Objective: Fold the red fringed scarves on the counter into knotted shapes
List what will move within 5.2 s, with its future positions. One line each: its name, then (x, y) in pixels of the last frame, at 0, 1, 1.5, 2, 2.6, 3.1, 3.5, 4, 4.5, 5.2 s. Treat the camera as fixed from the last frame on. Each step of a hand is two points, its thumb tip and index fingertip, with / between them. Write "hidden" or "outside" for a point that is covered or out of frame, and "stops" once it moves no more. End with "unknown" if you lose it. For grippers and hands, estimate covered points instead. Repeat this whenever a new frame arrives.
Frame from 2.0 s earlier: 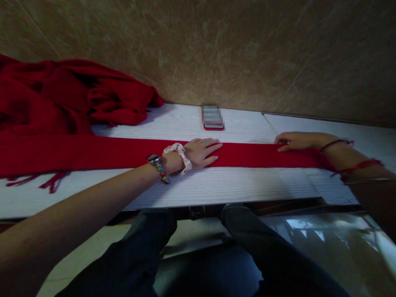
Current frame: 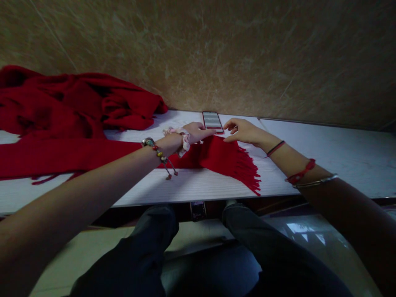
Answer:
red fringed scarf: (111, 152) (199, 137) (239, 101) (167, 143) (191, 147) (186, 146) (198, 151) (206, 147) (183, 140) (183, 140)
right hand: (225, 142)/(222, 132) (244, 128)/(243, 128) (281, 78)/(278, 83) (229, 142)/(225, 137) (255, 146)/(253, 145) (274, 153)/(263, 142) (255, 148)/(251, 147) (294, 134)/(294, 137) (258, 144)/(252, 139) (256, 151)/(249, 147)

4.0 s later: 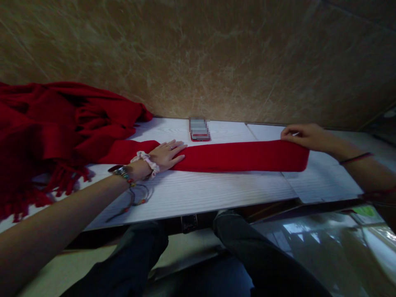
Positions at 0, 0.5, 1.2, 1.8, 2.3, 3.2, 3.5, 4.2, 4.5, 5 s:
red fringed scarf: (189, 158) (168, 150) (168, 150) (164, 149) stops
left hand: (184, 156)/(185, 147) (197, 163)/(203, 151) (201, 163)/(205, 157) (196, 160)/(202, 160) (192, 157)/(201, 156) (194, 158)/(194, 159) (195, 158)/(198, 160) (193, 161)/(199, 163) (191, 165)/(199, 168) (193, 164)/(199, 166)
right hand: (277, 140)/(278, 142) (245, 151)/(240, 145) (243, 158)/(236, 154) (261, 160)/(251, 155) (260, 158)/(255, 155) (265, 156)/(261, 157) (269, 157)/(265, 160) (270, 161)/(266, 162) (269, 169)/(263, 167) (244, 165)/(240, 162)

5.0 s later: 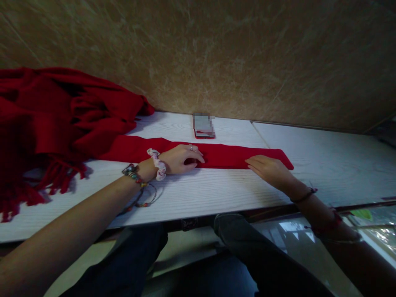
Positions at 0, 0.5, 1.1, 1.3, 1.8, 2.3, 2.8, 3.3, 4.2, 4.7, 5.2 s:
left hand: (196, 163)/(203, 165) (195, 162)/(202, 162) (202, 162)/(207, 160) (209, 164)/(212, 162) (214, 163)/(213, 164) (210, 164)/(215, 165) (215, 167)/(212, 166) (234, 169)/(234, 168) (236, 170)/(235, 169) (236, 169)/(233, 168) (237, 167)/(233, 167)
right hand: (250, 166)/(245, 162) (257, 166)/(247, 161) (255, 164)/(247, 161) (253, 162)/(249, 161) (259, 168)/(255, 170) (260, 172)/(253, 170) (260, 173)/(253, 170) (274, 175)/(261, 169) (287, 175)/(281, 174) (292, 173)/(284, 169) (291, 167)/(288, 168)

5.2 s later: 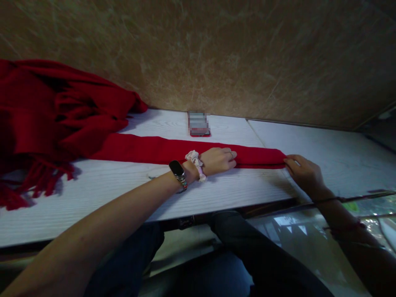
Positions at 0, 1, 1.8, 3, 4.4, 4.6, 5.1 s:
left hand: (233, 164)/(229, 165) (224, 172)/(237, 165) (230, 171)/(235, 158) (223, 159)/(226, 149) (234, 161)/(233, 161) (234, 164)/(233, 164) (235, 167)/(233, 166)
right hand: (285, 164)/(282, 165) (251, 171)/(243, 160) (251, 156)/(249, 147) (242, 155)/(238, 145) (260, 160)/(255, 162) (262, 163)/(255, 163) (268, 163)/(265, 168)

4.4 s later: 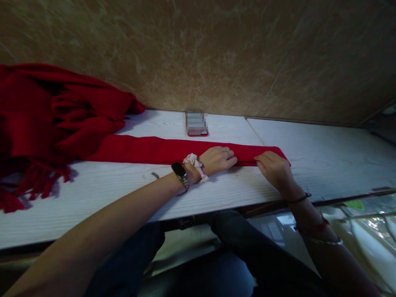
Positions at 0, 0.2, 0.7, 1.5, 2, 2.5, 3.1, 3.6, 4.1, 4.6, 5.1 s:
left hand: (232, 160)/(231, 160) (232, 163)/(231, 163) (233, 166)/(231, 166) (227, 168)/(237, 168) (231, 168)/(235, 166) (232, 166)/(233, 165) (234, 164)/(230, 164) (232, 164)/(231, 165) (228, 176)/(235, 166) stops
right hand: (259, 159)/(254, 161) (260, 162)/(254, 162) (267, 162)/(264, 167) (275, 172)/(269, 175) (283, 171)/(273, 169) (286, 165)/(280, 165) (282, 165)/(280, 170) (286, 165)/(282, 168) (250, 161)/(246, 150) (255, 149)/(254, 139) (279, 149)/(279, 142)

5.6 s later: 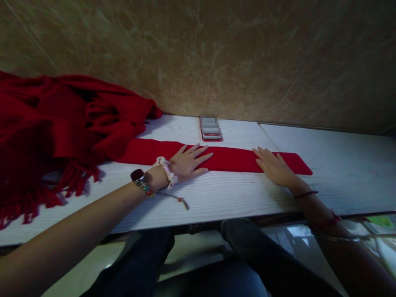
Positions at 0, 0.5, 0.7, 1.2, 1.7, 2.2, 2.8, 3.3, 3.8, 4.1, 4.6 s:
red fringed scarf: (167, 151) (167, 151) (167, 151) (167, 151) (148, 153) (148, 168) (150, 162) stops
left hand: (208, 168)/(212, 154) (197, 165)/(202, 152) (200, 169)/(204, 155) (170, 162)/(176, 148) (65, 153)/(79, 129) (39, 136)/(52, 135) (122, 181)/(135, 169) (130, 181)/(144, 169) (203, 164)/(207, 150) (198, 173)/(206, 161) (225, 167)/(233, 158)
right hand: (257, 162)/(252, 151) (232, 164)/(225, 152) (239, 166)/(232, 155) (251, 154)/(245, 145) (188, 168)/(177, 160) (183, 176)/(172, 164) (161, 185)/(152, 172) (238, 164)/(232, 153) (243, 161)/(237, 149) (249, 160)/(242, 150) (283, 150)/(282, 142)

